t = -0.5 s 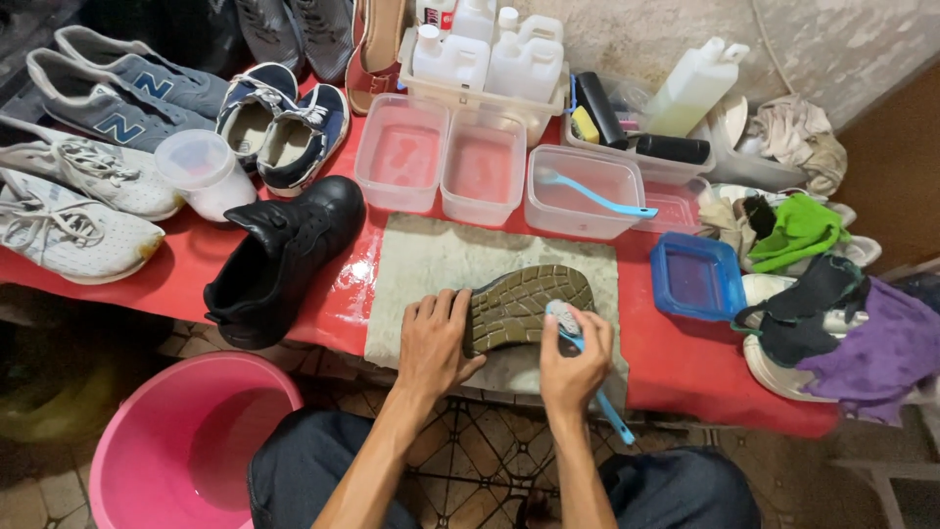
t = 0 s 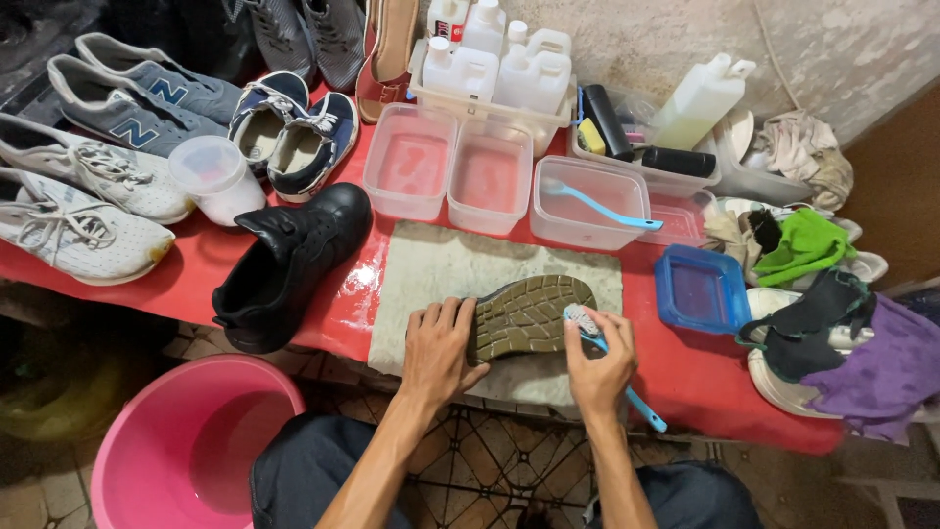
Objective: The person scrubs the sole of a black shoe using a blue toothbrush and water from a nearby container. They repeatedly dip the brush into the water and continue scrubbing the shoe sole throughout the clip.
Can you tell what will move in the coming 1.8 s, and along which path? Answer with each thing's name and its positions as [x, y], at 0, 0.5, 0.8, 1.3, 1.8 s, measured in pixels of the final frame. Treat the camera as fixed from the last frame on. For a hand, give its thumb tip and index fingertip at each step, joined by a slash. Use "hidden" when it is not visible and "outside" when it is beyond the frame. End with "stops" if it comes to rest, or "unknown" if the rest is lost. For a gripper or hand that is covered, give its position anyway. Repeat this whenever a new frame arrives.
blue toothbrush: [617, 370] [629, 360] [633, 358] [627, 364] [622, 364]
right hand: [558, 328]/[575, 315] [582, 314]/[598, 305] [595, 303]/[605, 293] [596, 308]/[607, 298] [578, 315]/[596, 304]

